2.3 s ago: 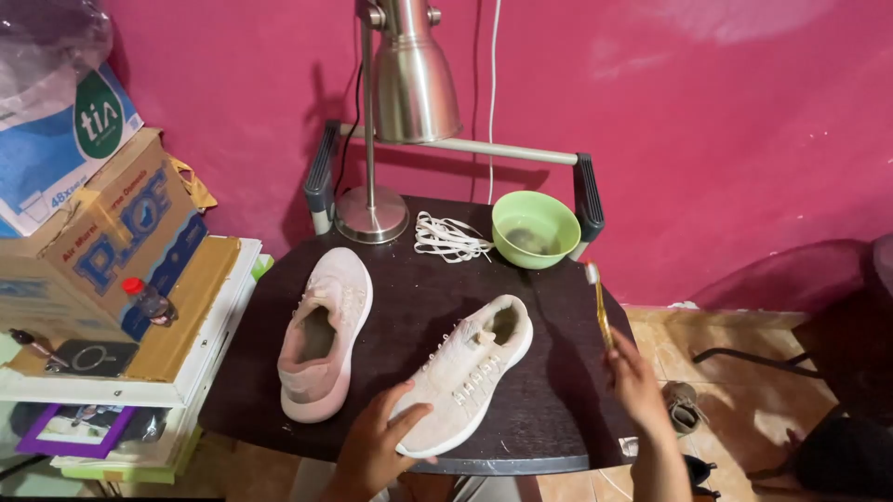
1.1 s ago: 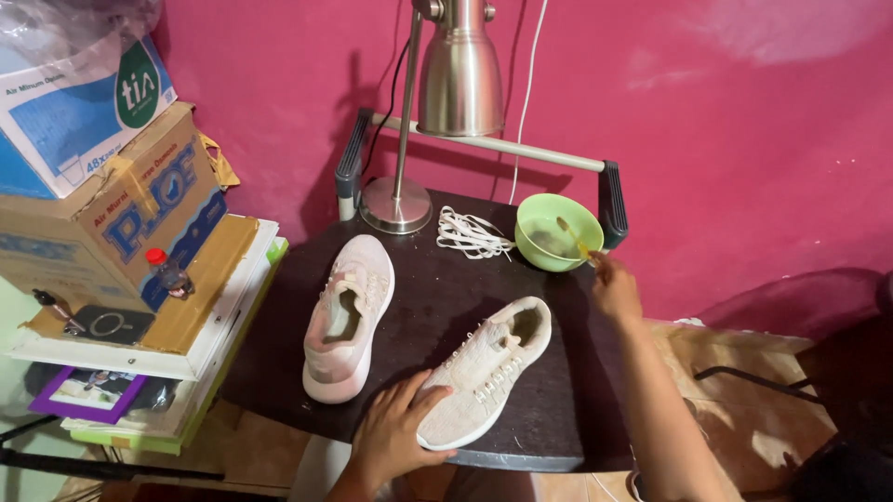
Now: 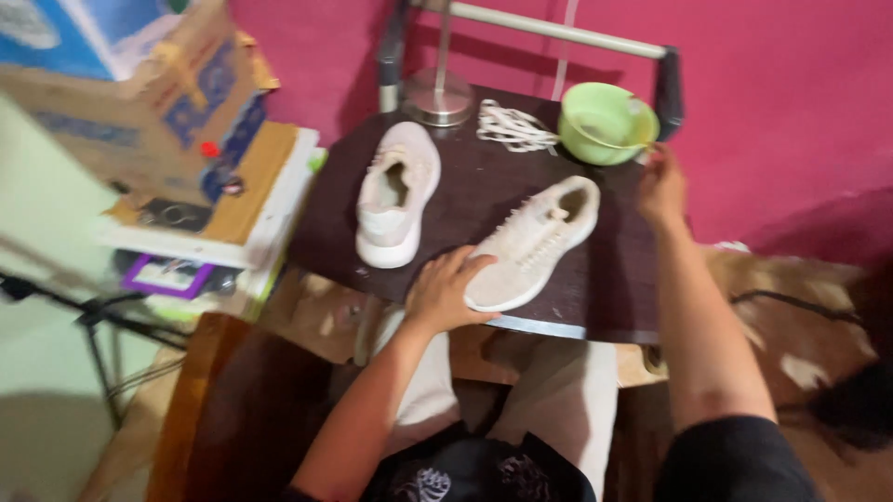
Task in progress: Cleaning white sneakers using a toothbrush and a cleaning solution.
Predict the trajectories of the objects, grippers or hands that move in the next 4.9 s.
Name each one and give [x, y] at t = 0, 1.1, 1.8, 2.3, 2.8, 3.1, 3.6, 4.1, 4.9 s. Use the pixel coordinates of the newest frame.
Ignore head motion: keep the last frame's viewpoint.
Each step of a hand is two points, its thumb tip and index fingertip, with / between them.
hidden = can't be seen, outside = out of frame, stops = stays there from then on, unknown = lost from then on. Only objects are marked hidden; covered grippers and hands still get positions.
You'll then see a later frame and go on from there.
pale pinkish-white sneaker: [534, 244] [536, 242] [534, 234] [517, 198] [518, 205] [519, 204] [525, 201] [521, 208] [500, 244]
yellow toothbrush: [647, 132] [645, 111] [653, 110] [596, 253] [565, 241] [496, 276] [553, 253] [494, 297] [558, 263]
left hand: [494, 318]/[496, 258] [499, 322]/[495, 259] [472, 295]/[494, 265] [475, 259]/[467, 222] [475, 269]/[472, 232] [479, 268]/[472, 232] [498, 267]/[486, 233] [482, 268]/[478, 240] [444, 290]/[439, 270]
right hand: [654, 172]/[651, 142] [648, 157]/[647, 127] [655, 143]/[658, 127] [600, 296]/[606, 269] [583, 292]/[581, 260] [534, 316]/[519, 292] [574, 306]/[571, 274] [527, 340]/[509, 326] [578, 306]/[572, 277]

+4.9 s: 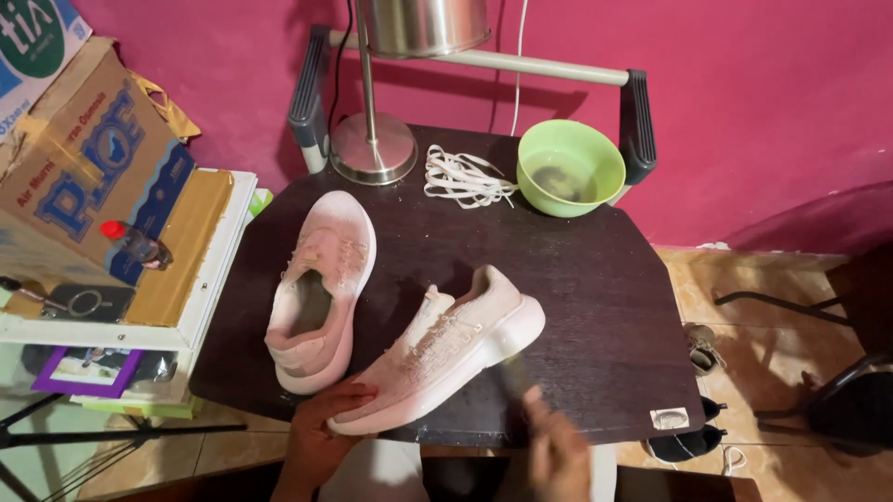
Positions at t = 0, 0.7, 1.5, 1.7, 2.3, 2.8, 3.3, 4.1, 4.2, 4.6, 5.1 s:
pale pinkish-white sneaker: [444, 353] [442, 353] [444, 354] [443, 356] [437, 364] [435, 368] [430, 364] [430, 364] [428, 363] [426, 360] [424, 358]
yellow toothbrush: [515, 370] [583, 337] [468, 414] [524, 366] [569, 340] [550, 342] [577, 341] [506, 367] [564, 339] [570, 338] [549, 345]
left hand: [376, 429]/[371, 399] [378, 428]/[372, 399] [379, 430]/[375, 401] [378, 430]/[373, 404] [368, 438]/[365, 413] [363, 442]/[363, 414] [358, 443]/[357, 413] [361, 439]/[354, 413] [363, 437]/[355, 414] [360, 437]/[349, 412] [361, 437]/[352, 403]
right hand: [542, 424]/[532, 389] [612, 414]/[601, 375] [491, 442]/[516, 489] [550, 426]/[540, 396] [594, 414]/[591, 375] [575, 414]/[566, 374] [595, 410]/[594, 375] [545, 435]/[540, 398] [583, 405]/[577, 364] [588, 411]/[586, 376] [576, 413]/[566, 376]

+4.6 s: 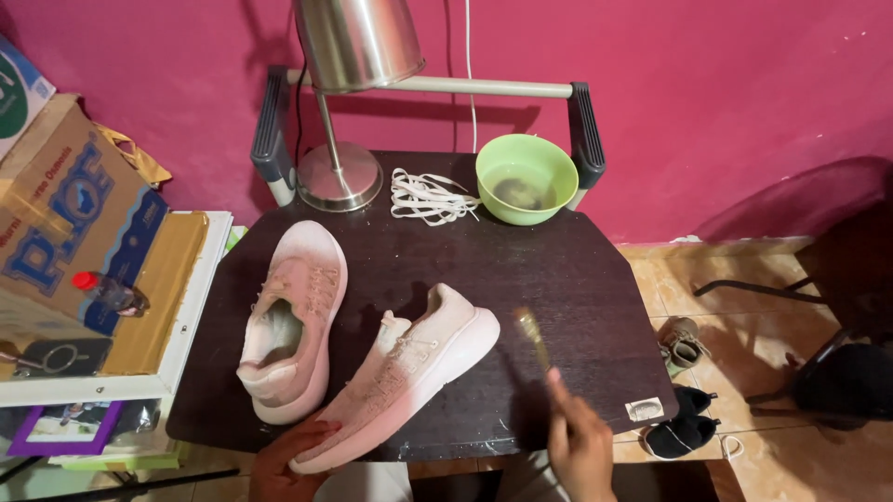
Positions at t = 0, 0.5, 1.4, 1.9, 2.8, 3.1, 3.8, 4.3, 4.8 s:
pale pinkish-white sneaker: [402, 379] [400, 377] [405, 375] [410, 367] [416, 372] [416, 375] [423, 356] [437, 350] [429, 357]
yellow toothbrush: [537, 342] [520, 350] [474, 387] [504, 350] [547, 325] [557, 318] [503, 356] [513, 358] [541, 335]
left hand: [342, 463]/[329, 439] [343, 464]/[331, 430] [349, 459]/[337, 429] [356, 450]/[345, 424] [352, 454]/[347, 433] [346, 453]/[348, 435] [366, 433]/[360, 404] [385, 429]/[377, 405] [361, 436]/[367, 418]
right hand: [562, 411]/[555, 376] [553, 414]/[538, 379] [507, 438]/[495, 411] [524, 412]/[522, 382] [569, 387]/[563, 353] [584, 378]/[575, 346] [525, 411]/[517, 384] [534, 420]/[533, 389] [562, 405]/[557, 362]

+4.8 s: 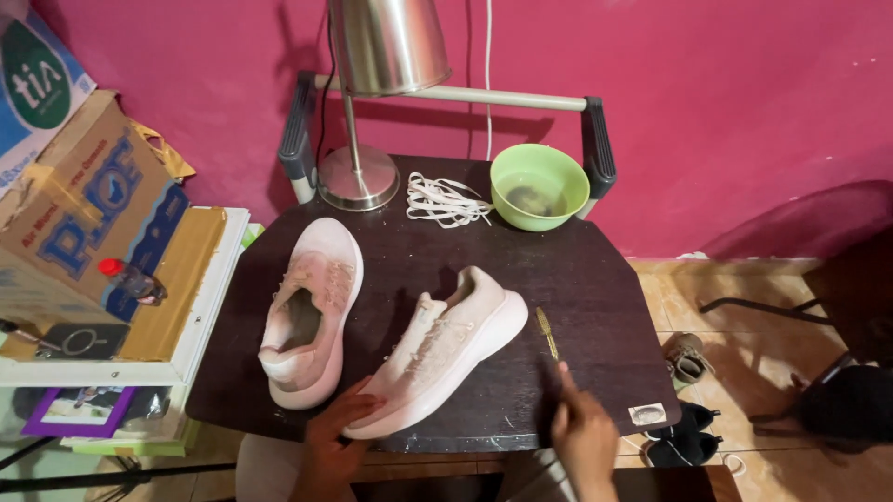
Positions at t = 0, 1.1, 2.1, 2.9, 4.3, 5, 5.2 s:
pale pinkish-white sneaker: [441, 351] [432, 358] [471, 317] [462, 323] [471, 338] stops
yellow toothbrush: [548, 337] [576, 320] [627, 375] [539, 393] [551, 386] [542, 397] [564, 381]
left hand: [372, 424]/[379, 406] [363, 425]/[363, 407] [492, 351]/[502, 324] [533, 325]/[516, 309] [493, 340]/[497, 321] [500, 348]/[503, 328] [486, 341]/[484, 339]
right hand: [567, 407]/[564, 365] [595, 384]/[590, 346] [628, 425]/[635, 401] [571, 446]/[566, 421] [584, 440]/[571, 424] [571, 452]/[568, 425] [584, 434]/[586, 412]

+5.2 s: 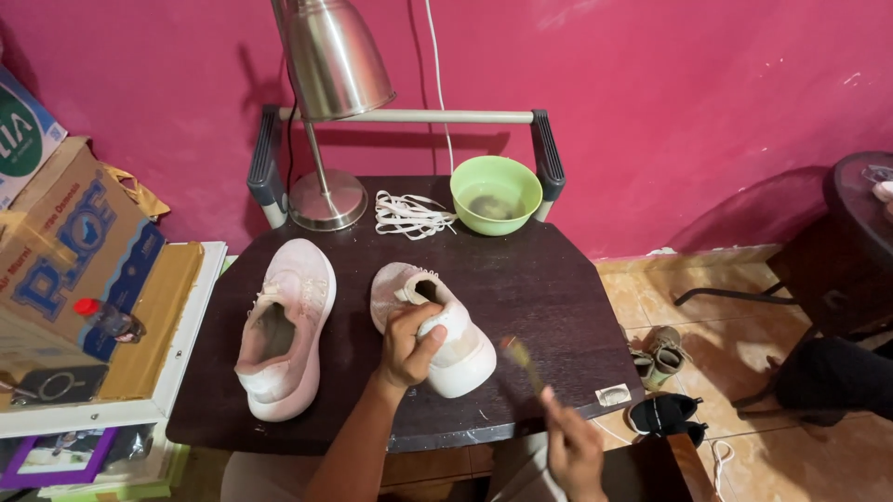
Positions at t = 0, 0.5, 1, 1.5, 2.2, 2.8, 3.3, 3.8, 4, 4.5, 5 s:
pale pinkish-white sneaker: [433, 326] [436, 333] [435, 334] [437, 337] [437, 336] [442, 342] [415, 352] [380, 350] [382, 357] [402, 355] [435, 353]
yellow toothbrush: [527, 367] [513, 378] [494, 402] [483, 407] [512, 394] [510, 410] [452, 408] [465, 353] [445, 365] [536, 346] [583, 346]
left hand: [442, 329]/[444, 331] [440, 339]/[441, 339] [433, 344]/[438, 336] [419, 344]/[423, 341] [418, 341]/[421, 343] [417, 337]/[435, 326] [370, 360]/[375, 332] [320, 369]/[340, 355] [318, 376]/[329, 352] [365, 389]/[349, 355] [369, 370]/[360, 348]
right hand: [550, 415]/[548, 393] [539, 430]/[532, 409] [540, 448]/[527, 420] [517, 448]/[512, 428] [534, 441]/[520, 423] [536, 435]/[531, 469] [485, 451]/[478, 427] [489, 412]/[484, 380] [478, 418]/[464, 386] [544, 398]/[548, 371] [579, 395]/[593, 369]

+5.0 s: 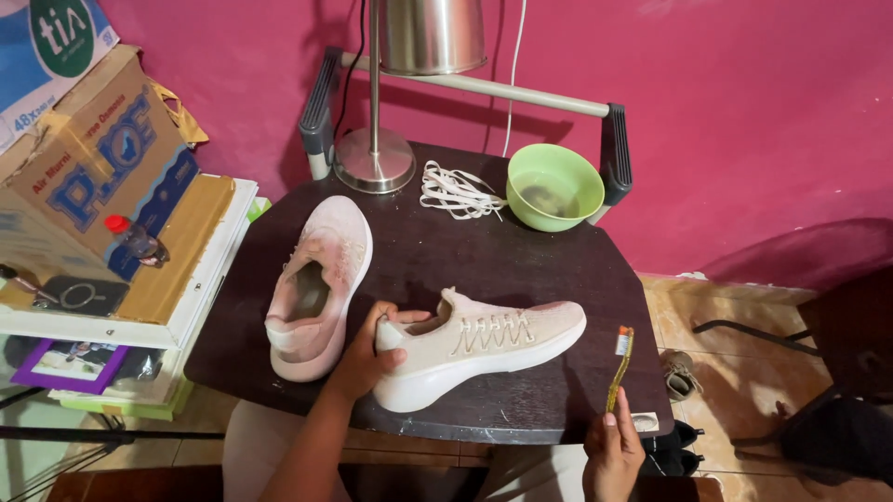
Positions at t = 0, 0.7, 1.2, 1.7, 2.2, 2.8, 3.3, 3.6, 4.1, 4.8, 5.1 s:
pale pinkish-white sneaker: [474, 349] [447, 325] [438, 321] [454, 322] [471, 293] [463, 292] [464, 296] [455, 314] [419, 360] [401, 369] [402, 368]
yellow toothbrush: [619, 367] [607, 234] [567, 184] [593, 182] [592, 191] [510, 319] [453, 365] [489, 352] [531, 328] [523, 327] [520, 350]
left hand: [405, 355]/[395, 326] [393, 362]/[378, 338] [394, 368]/[389, 331] [411, 361]/[402, 319] [429, 316]/[419, 288] [410, 312]/[403, 292] [412, 315]/[402, 294] [394, 325]/[388, 305] [357, 369]/[350, 342] [325, 383]/[317, 359] [331, 387]/[322, 359]
right hand: [608, 417]/[625, 393] [621, 280]/[618, 252] [585, 197]/[577, 194] [603, 232]/[599, 195] [601, 239]/[599, 205] [532, 381]/[527, 348] [487, 423]/[478, 393] [522, 402]/[506, 372] [555, 386]/[547, 358] [542, 380]/[537, 354] [534, 409]/[533, 380]

